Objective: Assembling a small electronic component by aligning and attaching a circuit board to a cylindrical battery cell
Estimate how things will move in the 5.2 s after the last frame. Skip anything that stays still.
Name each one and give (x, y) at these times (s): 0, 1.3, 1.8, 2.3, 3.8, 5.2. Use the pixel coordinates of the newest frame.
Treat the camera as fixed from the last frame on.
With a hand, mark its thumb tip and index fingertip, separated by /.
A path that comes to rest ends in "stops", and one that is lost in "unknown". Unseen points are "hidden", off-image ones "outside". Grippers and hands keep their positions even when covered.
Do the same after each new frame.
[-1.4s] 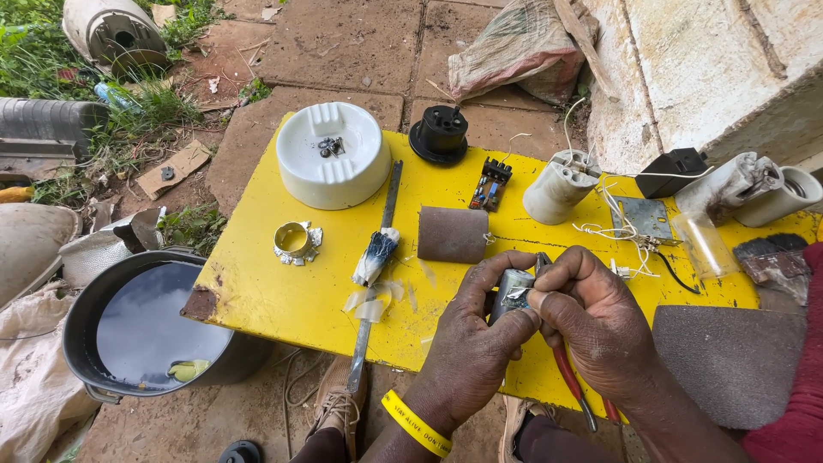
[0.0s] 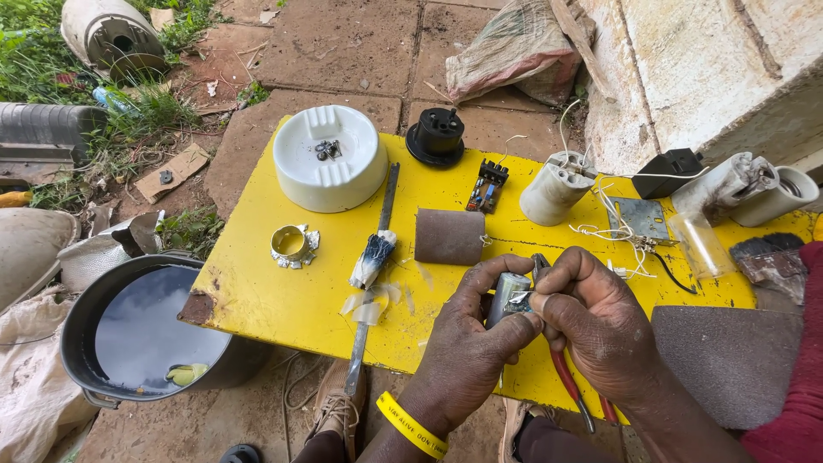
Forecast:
small blue-green circuit board: (521, 301) (516, 296) (517, 295) (517, 295) (526, 282) (546, 260)
left hand: (534, 320)/(532, 269) (526, 312)/(531, 266) (529, 313)/(532, 270) (526, 313)/(527, 270) (532, 310)/(528, 267) (477, 269)/(523, 272)
right hand: (540, 301)/(550, 293) (534, 295)/(543, 289) (537, 295)/(547, 289) (537, 295)/(545, 286) (547, 282)/(552, 271) (549, 280)/(548, 270)

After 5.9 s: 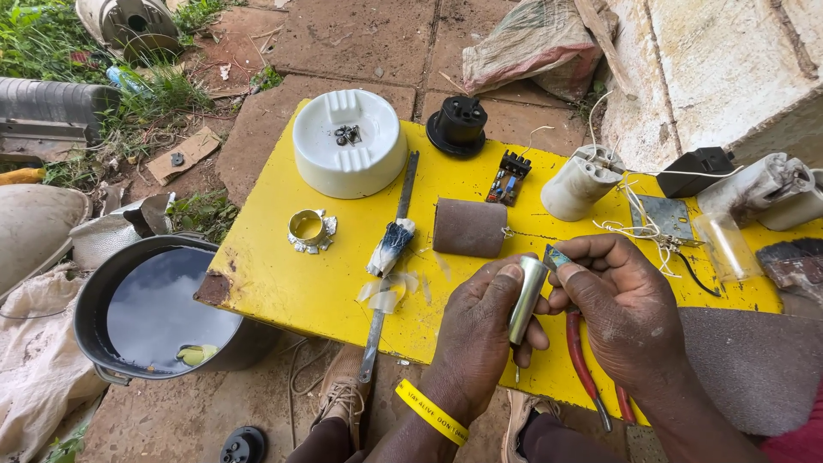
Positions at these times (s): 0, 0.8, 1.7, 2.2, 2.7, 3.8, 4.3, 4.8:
silver cylindrical battery cell: (525, 301) (516, 300) (514, 298) (513, 299) (518, 300) (527, 300) (518, 309) (509, 289)
small blue-green circuit board: (557, 258) (547, 259) (542, 266) (543, 262) (545, 259) (571, 245) (560, 250) (536, 276)
left hand: (514, 268)/(543, 265) (484, 252)/(538, 258) (468, 248)/(537, 258) (467, 248)/(535, 260) (475, 250)/(539, 262) (518, 258)/(545, 258) (520, 266)/(540, 267) (538, 292)/(528, 241)
right hand: (563, 267)/(559, 252) (556, 268)/(549, 255) (551, 271)/(547, 261) (552, 270)/(549, 260) (552, 268)/(552, 259) (580, 258)/(573, 240) (569, 263)/(559, 238) (567, 281)/(554, 279)

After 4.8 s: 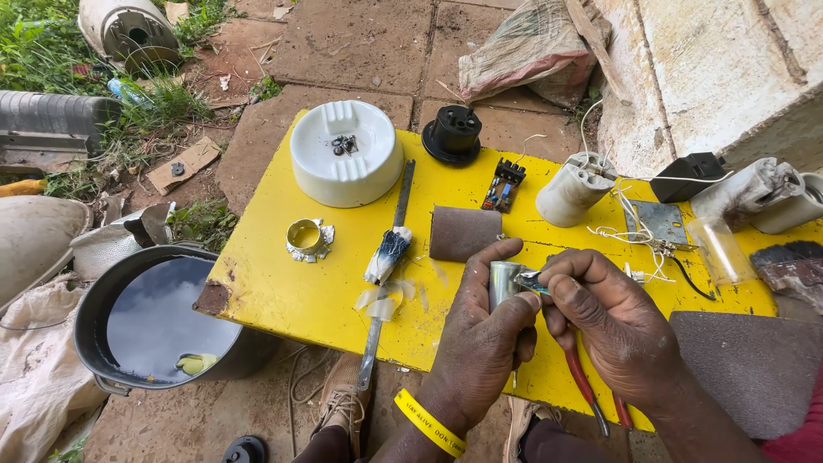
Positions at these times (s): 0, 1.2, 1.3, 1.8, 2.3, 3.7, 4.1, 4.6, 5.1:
silver cylindrical battery cell: (504, 295) (522, 295) (522, 296) (524, 299) (526, 302) (523, 301) stops
left hand: (532, 297)/(522, 247) (535, 304)/(537, 262) (537, 307)/(539, 264) (544, 307)/(548, 272) (547, 308)/(550, 273) (546, 306)/(548, 269) (548, 307)/(544, 269) (546, 300)/(545, 281) (548, 303)/(544, 281)
right hand: (561, 286)/(548, 284) (554, 287)/(550, 284) (553, 287)/(552, 286) (557, 289)/(555, 285) (561, 293)/(563, 286) stops

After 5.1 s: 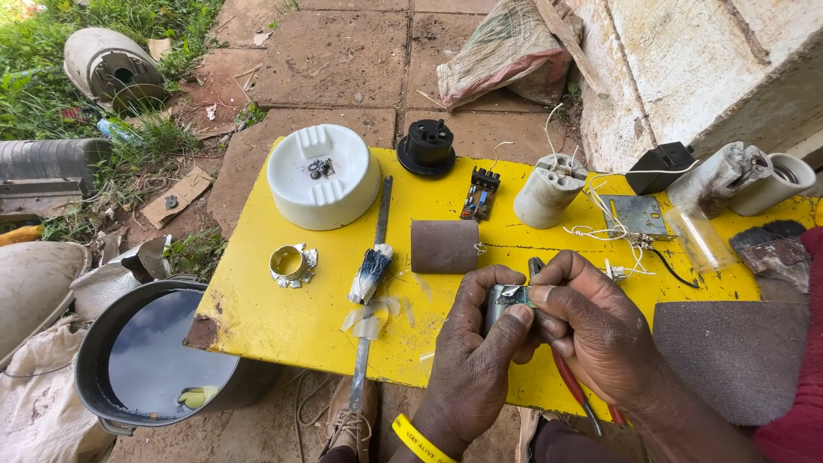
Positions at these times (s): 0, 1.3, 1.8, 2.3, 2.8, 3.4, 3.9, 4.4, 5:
left hand: (525, 310)/(520, 288) (521, 318)/(519, 278) (526, 320)/(524, 286) (524, 320)/(520, 285) (520, 320)/(515, 280) (527, 319)/(519, 284) (525, 317)/(518, 282) (530, 320)/(522, 287) (504, 310)/(514, 262)

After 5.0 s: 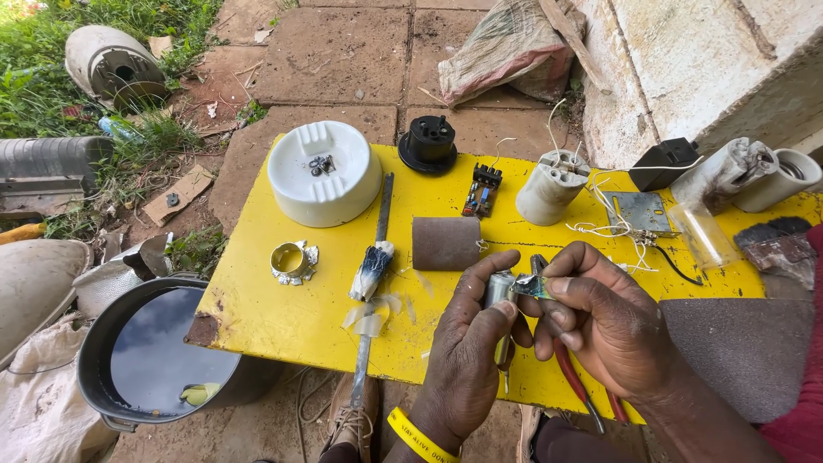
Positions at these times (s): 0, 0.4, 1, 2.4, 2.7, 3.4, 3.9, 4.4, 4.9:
small blue-green circuit board: (531, 286) (518, 299) (514, 297) (520, 303) (520, 296) (520, 298) (522, 307) stops
left hand: (506, 308)/(517, 260) (509, 325)/(518, 266) (512, 310)/(523, 285) (520, 318)/(524, 281) (520, 310)/(528, 290) (521, 314)/(530, 287) (523, 324)/(528, 285) stops
right hand: (557, 285)/(556, 281) (540, 295)/(536, 290) (537, 294)/(538, 288) (542, 297)/(540, 290) (542, 292)/(544, 286) (544, 294)/(546, 287) stops

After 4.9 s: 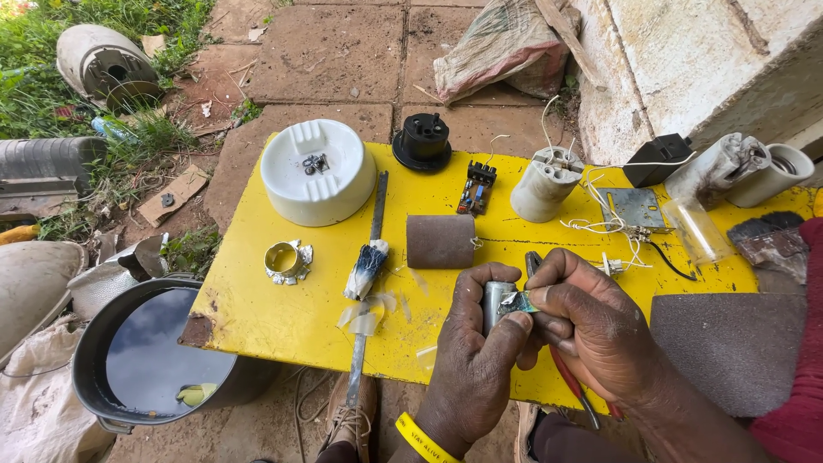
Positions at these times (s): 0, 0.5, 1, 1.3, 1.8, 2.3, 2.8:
small blue-green circuit board: (517, 302) (516, 303) (531, 280) (518, 293) (509, 300) stops
left hand: (519, 317)/(518, 281) (520, 317)/(518, 285) (510, 308)/(511, 260) (509, 307)/(513, 254) (515, 315)/(518, 272) (520, 316)/(521, 279) (519, 312)/(523, 285)
right hand: (541, 296)/(538, 288) (540, 296)/(537, 290) (557, 280)/(557, 275) (545, 287)/(544, 285) (530, 293)/(530, 294) stops

